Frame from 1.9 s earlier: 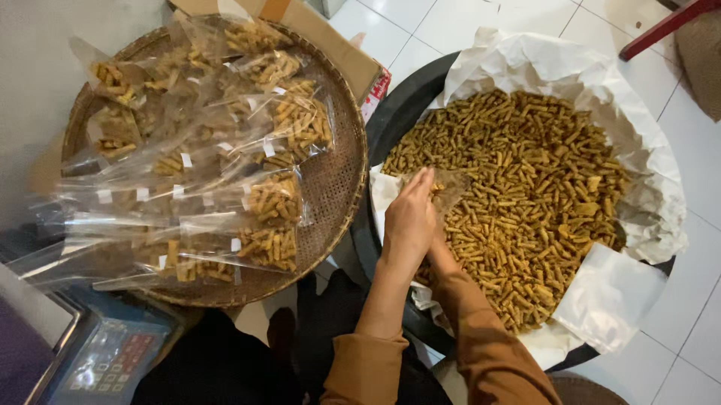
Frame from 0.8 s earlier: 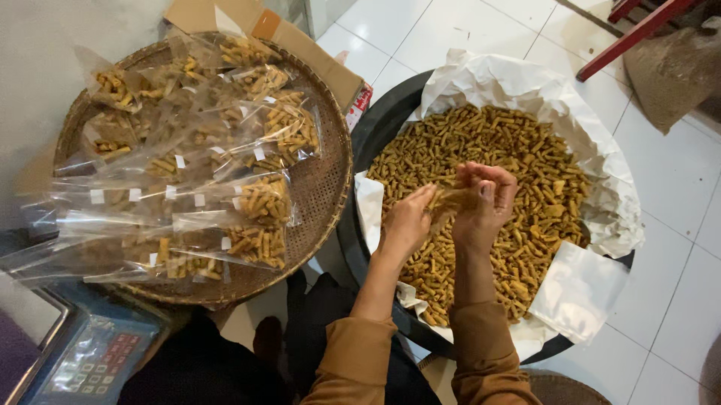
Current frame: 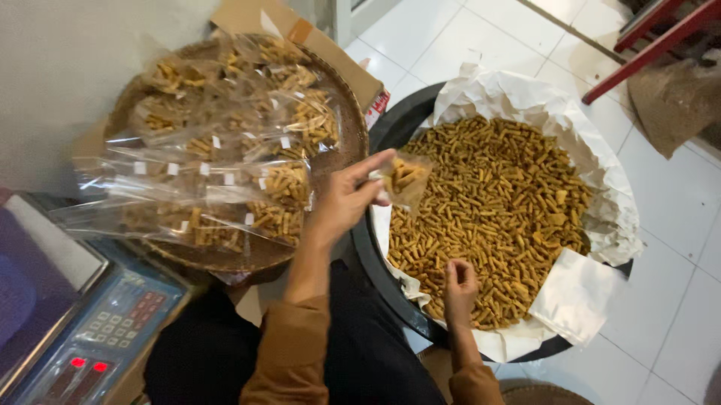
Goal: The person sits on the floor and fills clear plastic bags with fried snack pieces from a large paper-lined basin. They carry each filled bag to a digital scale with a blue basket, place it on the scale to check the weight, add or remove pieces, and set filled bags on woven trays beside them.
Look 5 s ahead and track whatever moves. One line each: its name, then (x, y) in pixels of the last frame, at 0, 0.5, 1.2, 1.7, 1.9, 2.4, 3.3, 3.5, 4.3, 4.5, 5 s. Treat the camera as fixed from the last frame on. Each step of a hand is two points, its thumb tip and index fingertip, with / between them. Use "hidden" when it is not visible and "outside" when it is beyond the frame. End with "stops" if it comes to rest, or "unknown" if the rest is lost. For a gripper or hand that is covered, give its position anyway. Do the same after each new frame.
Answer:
clear plastic snack bag: (403, 182) (402, 210) (433, 212) (417, 202) (415, 199) (418, 204) (424, 207) (381, 191) (307, 165) stops
left hand: (382, 182)/(391, 150) (396, 199)/(411, 174) (398, 194)/(416, 192) (409, 204)/(408, 198) (409, 208)/(401, 196) (415, 206)/(411, 199) (397, 200)/(416, 197) (357, 201)/(394, 185) (349, 214)/(377, 205) (358, 211)/(383, 205) (373, 207)/(388, 206)
right hand: (449, 262)/(450, 260) (419, 219)/(422, 209) (458, 255)/(458, 248) (461, 222)/(460, 204) (439, 229)/(447, 194) (437, 236)/(436, 205) (459, 227)/(453, 215) (407, 190)/(400, 180) (394, 178)/(389, 154) (530, 236)/(544, 227) (566, 302)/(612, 314)

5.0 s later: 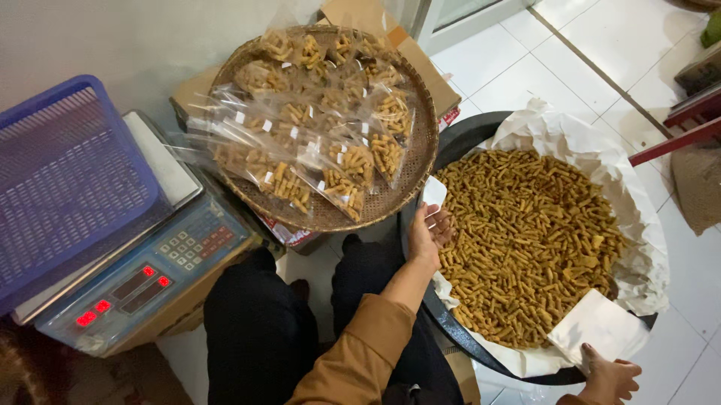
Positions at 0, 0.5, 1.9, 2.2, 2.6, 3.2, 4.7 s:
clear plastic snack bag: hidden hidden (494, 267) (480, 263) (476, 261) hidden (493, 197)
left hand: (423, 205)/(435, 208) (427, 208)/(437, 210) (482, 248)/(470, 248) (483, 255)/(465, 251) (480, 252)/(467, 254) (476, 265)/(487, 259) (480, 197)/(489, 181)
right hand: (580, 337)/(624, 359) (607, 354)/(631, 360) (529, 272)/(530, 271) (503, 267)/(499, 251) (493, 259)/(493, 246) (469, 303)/(465, 280) (427, 229)/(431, 225)

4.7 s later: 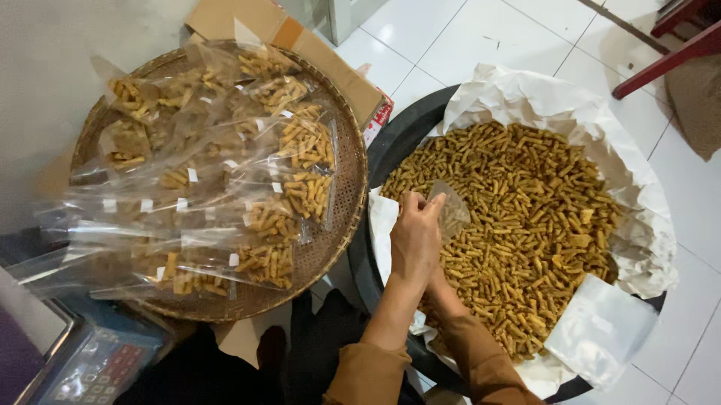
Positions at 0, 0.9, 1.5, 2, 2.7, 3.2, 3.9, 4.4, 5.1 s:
left hand: (433, 213)/(440, 192) (434, 229)/(440, 208) (426, 217)/(432, 205) (420, 228)/(426, 191) (420, 226)/(432, 196) (445, 233)/(447, 203) (424, 213)/(427, 185) (428, 213)/(432, 185) (433, 216)/(437, 185)
right hand: (395, 241)/(400, 232) (493, 226)/(487, 220) (506, 187)/(508, 184) (402, 234)/(410, 213) (479, 231)/(480, 240) (488, 217)/(493, 207) (468, 206)/(490, 203) (396, 242)/(399, 226) (521, 239)/(514, 237)

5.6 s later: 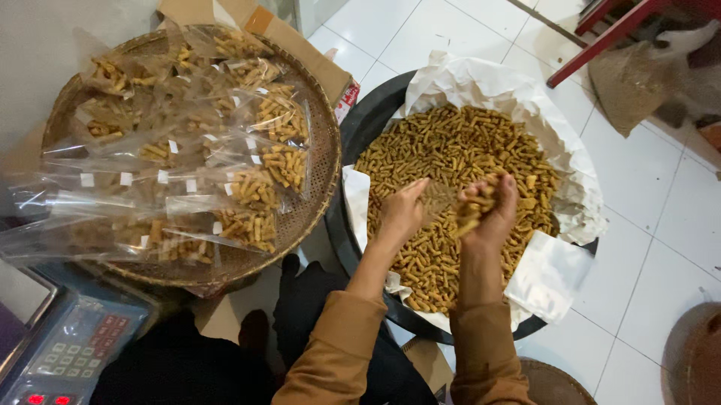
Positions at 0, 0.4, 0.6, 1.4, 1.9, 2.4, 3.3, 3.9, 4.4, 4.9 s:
clear plastic snack bag: (436, 201) (435, 208) (432, 211) (269, 187) (261, 183) stops
clear plastic snack bag: hidden hidden hidden hidden hidden hidden (552, 266) (447, 245) (450, 251) (444, 237)
handful of fried snack sticks: (477, 205) (470, 200) (493, 221) hidden hidden hidden hidden hidden hidden hidden
left hand: (418, 200)/(427, 175) (418, 208)/(431, 183) (410, 207)/(419, 183) (246, 184)/(253, 155) (201, 177)/(201, 161) (428, 249)/(442, 244) (419, 248)/(426, 242) (438, 220)/(429, 202) (438, 232)/(437, 231) (437, 219)/(438, 216)
right hand: (511, 181)/(497, 181) (499, 180)/(488, 179) (524, 204)/(516, 204) (425, 258)/(443, 249) (529, 256)/(559, 258) (549, 270)/(582, 282) (576, 275)/(578, 280) (479, 249)/(472, 248) (483, 247)/(478, 249) (471, 234)/(467, 236)

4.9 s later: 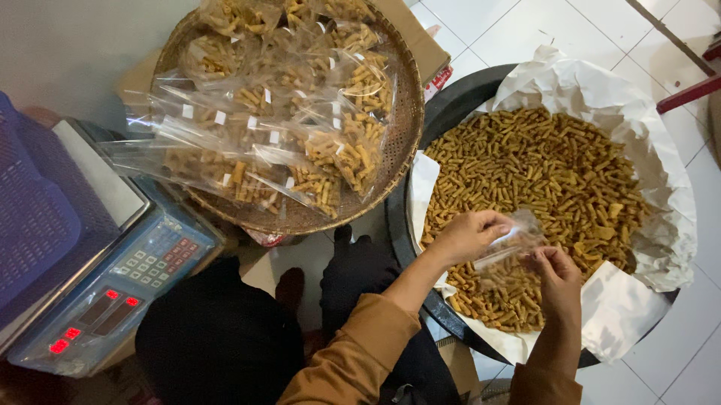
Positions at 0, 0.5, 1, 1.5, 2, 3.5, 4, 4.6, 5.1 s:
clear plastic snack bag: (508, 250) (505, 249) (520, 248) (484, 227) (519, 250) (475, 194) (468, 178) (483, 191) (478, 200)
left hand: (509, 229)/(509, 226) (508, 220)/(493, 230) (538, 268)/(535, 256) (536, 257)/(513, 253) (524, 238)/(524, 236) (468, 201)/(475, 184) (452, 185)/(463, 160) (468, 188)/(478, 163) (466, 197)/(467, 185)
right hand: (537, 253)/(530, 255) (529, 250)/(522, 252) (612, 224)/(612, 217) (601, 222)/(604, 215) (596, 212)/(598, 211) (516, 216)/(509, 197) (470, 153)/(497, 149) (433, 198)/(442, 179) (548, 223)/(540, 216)

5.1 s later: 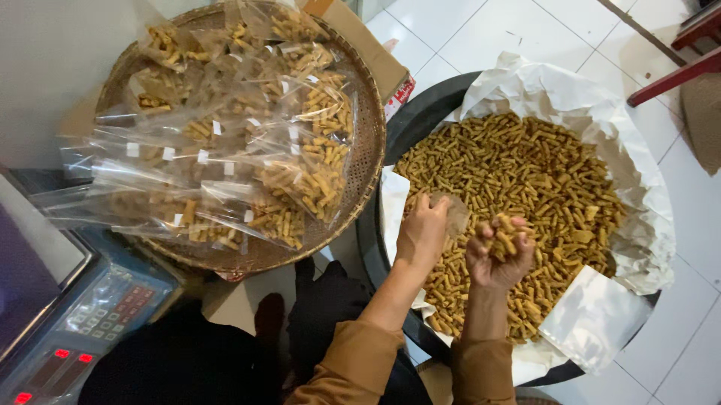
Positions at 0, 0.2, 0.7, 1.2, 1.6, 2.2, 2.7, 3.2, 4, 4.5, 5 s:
clear plastic snack bag: (452, 216) (456, 218) (455, 225) (455, 208) (453, 211) (464, 217) (470, 226) (462, 224) (443, 209) (364, 250) (274, 212)
left hand: (439, 214)/(440, 201) (446, 218)/(449, 204) (441, 216)/(446, 196) (432, 202)/(440, 187) (432, 201)/(439, 185) (444, 221)/(456, 194) (453, 230)/(467, 205) (451, 232)/(461, 204) (426, 203)/(436, 174) (328, 220)/(350, 221) (246, 176)/(267, 178)
right hand: (522, 238)/(514, 231) (539, 228)/(519, 216) (524, 213)/(506, 205) (435, 201)/(449, 195) (403, 251)/(411, 228) (433, 232)/(436, 228) (569, 218)/(555, 204) (508, 233)/(492, 220) (434, 255)/(441, 247) (446, 258)/(452, 253) (443, 255)/(449, 251)

